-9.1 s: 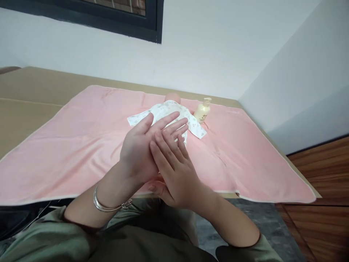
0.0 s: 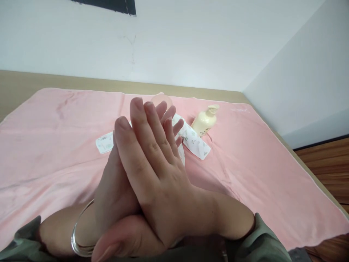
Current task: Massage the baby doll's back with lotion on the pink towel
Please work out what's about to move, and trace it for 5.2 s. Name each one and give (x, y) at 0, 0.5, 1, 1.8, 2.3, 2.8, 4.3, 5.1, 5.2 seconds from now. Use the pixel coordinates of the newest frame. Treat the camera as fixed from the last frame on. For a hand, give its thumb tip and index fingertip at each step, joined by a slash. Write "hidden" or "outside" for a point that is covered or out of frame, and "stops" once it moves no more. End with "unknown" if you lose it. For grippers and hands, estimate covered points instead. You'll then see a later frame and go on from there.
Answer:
baby doll in white patterned pajamas: hidden (112, 127) (112, 127) (112, 127) (132, 136) (133, 147) (148, 160) stops
right hand: (77, 245)/(114, 116) (77, 216)/(114, 99) (102, 209)/(103, 105) (151, 132)/(143, 125) (160, 125)/(167, 112) (159, 121)/(165, 110) (159, 125)/(165, 118) (163, 121)/(167, 117) (163, 121)/(167, 116)

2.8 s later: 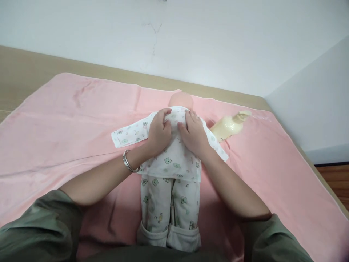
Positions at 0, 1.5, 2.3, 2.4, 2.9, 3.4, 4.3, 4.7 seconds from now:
baby doll in white patterned pajamas: (172, 159) (186, 174) (188, 173) (186, 172) (185, 171) (186, 169) (188, 165) (191, 167)
left hand: (168, 121)/(172, 111) (175, 119)/(174, 117) (181, 131)/(178, 119) (179, 130)/(177, 118) (181, 131)/(177, 119) (178, 125)/(174, 122) (179, 126)/(175, 117) (180, 130)/(175, 122)
right hand: (180, 122)/(186, 110) (181, 127)/(186, 119) (183, 123)/(186, 118) (183, 122)/(187, 117) (183, 122)/(187, 116) (184, 124)/(185, 123) stops

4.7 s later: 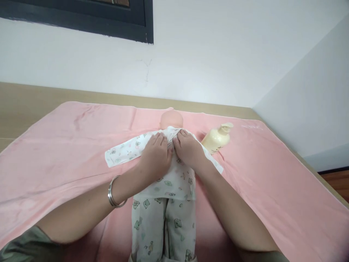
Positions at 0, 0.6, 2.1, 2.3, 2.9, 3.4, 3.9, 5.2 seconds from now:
left hand: (170, 145)/(166, 137) (169, 145)/(164, 135) (167, 138)/(163, 130) (168, 142)/(164, 132) (167, 141)/(165, 141) (167, 137)/(165, 136) (168, 142)/(167, 136) (169, 142)/(165, 132)
right hand: (175, 137)/(175, 138) (176, 136)/(175, 138) (172, 138)/(176, 128) (173, 138)/(176, 128) (173, 141)/(172, 138) (173, 145)/(176, 145) (176, 144)/(176, 150) (182, 135)/(180, 138)

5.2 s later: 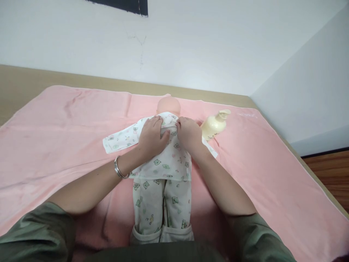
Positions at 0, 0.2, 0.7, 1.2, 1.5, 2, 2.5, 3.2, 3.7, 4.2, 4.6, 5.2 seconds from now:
left hand: (167, 129)/(162, 119) (167, 129)/(163, 119) (167, 129)/(163, 119) (167, 129)/(164, 120) (168, 129)/(162, 119) (166, 123)/(164, 120) (165, 130)/(164, 120) (161, 125)/(162, 117) (166, 130)/(164, 119) (164, 128)/(163, 118) (163, 124)/(164, 116) (163, 130)/(166, 117)
right hand: (179, 123)/(178, 125) (181, 120)/(179, 123) (183, 119)/(181, 123) (185, 119)/(181, 121) (186, 118)/(182, 120) (176, 125)/(175, 133) (176, 125)/(171, 127) (167, 131)/(173, 120) (171, 126)/(172, 116) (172, 126)/(170, 126) (169, 131)/(169, 125) (169, 132)/(171, 123)

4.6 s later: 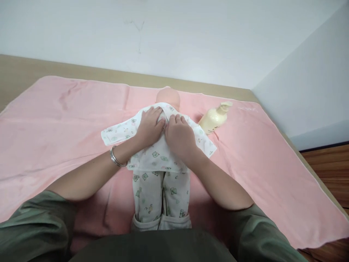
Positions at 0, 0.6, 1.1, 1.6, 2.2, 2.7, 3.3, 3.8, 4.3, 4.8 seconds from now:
left hand: (163, 117)/(163, 109) (163, 123)/(166, 110) (161, 121)/(161, 109) (158, 122)/(161, 113) (158, 122)/(163, 113) (159, 116)/(160, 108) (196, 86)/(214, 91) (194, 91)/(204, 100) (132, 73)/(165, 65) (123, 75)/(162, 63)
right hand: (169, 124)/(169, 118) (169, 125)/(171, 115) (170, 117)/(166, 111) (173, 118)/(168, 106) (170, 120)/(161, 114) (176, 119)/(165, 107) (215, 91)/(222, 80) (217, 97)/(211, 106) (218, 99)/(213, 108) (217, 103)/(214, 94)

